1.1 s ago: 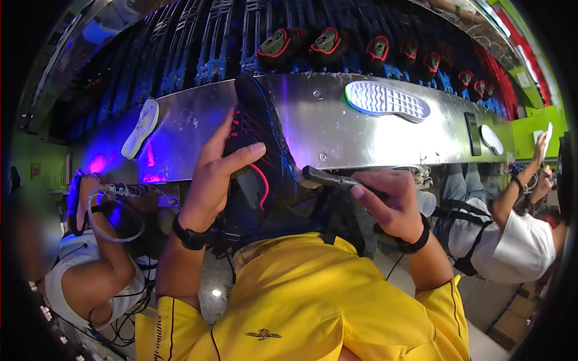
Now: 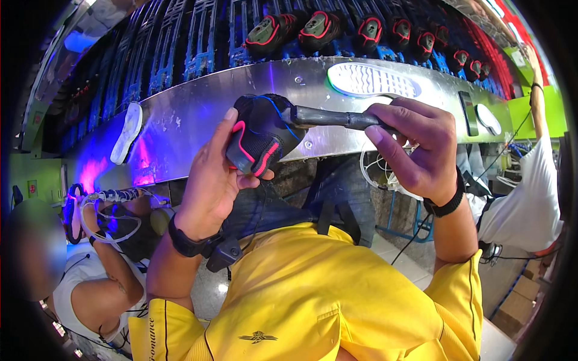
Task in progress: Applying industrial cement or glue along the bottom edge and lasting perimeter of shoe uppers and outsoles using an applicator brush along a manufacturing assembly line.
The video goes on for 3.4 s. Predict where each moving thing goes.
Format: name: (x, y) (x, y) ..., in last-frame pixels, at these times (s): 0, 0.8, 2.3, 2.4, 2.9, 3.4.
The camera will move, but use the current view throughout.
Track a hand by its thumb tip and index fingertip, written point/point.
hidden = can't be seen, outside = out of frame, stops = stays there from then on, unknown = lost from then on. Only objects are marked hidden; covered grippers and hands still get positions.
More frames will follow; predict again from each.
black shoe upper with red trim: (264, 134) (252, 148) (218, 139) (216, 139) (231, 156) (233, 150)
black glue applicator brush: (339, 119) (320, 119) (252, 98) (251, 98) (312, 83) (277, 88)
left hand: (227, 114)/(253, 125) (245, 154)/(267, 163) (211, 144)/(252, 134) (206, 146)/(250, 136) (182, 159)/(246, 147) (198, 176)/(233, 128)
right hand: (371, 134)/(371, 114) (347, 133)/(347, 109) (206, 182)/(260, 116) (206, 176)/(257, 115) (256, 127)/(304, 93) (239, 124)/(276, 100)

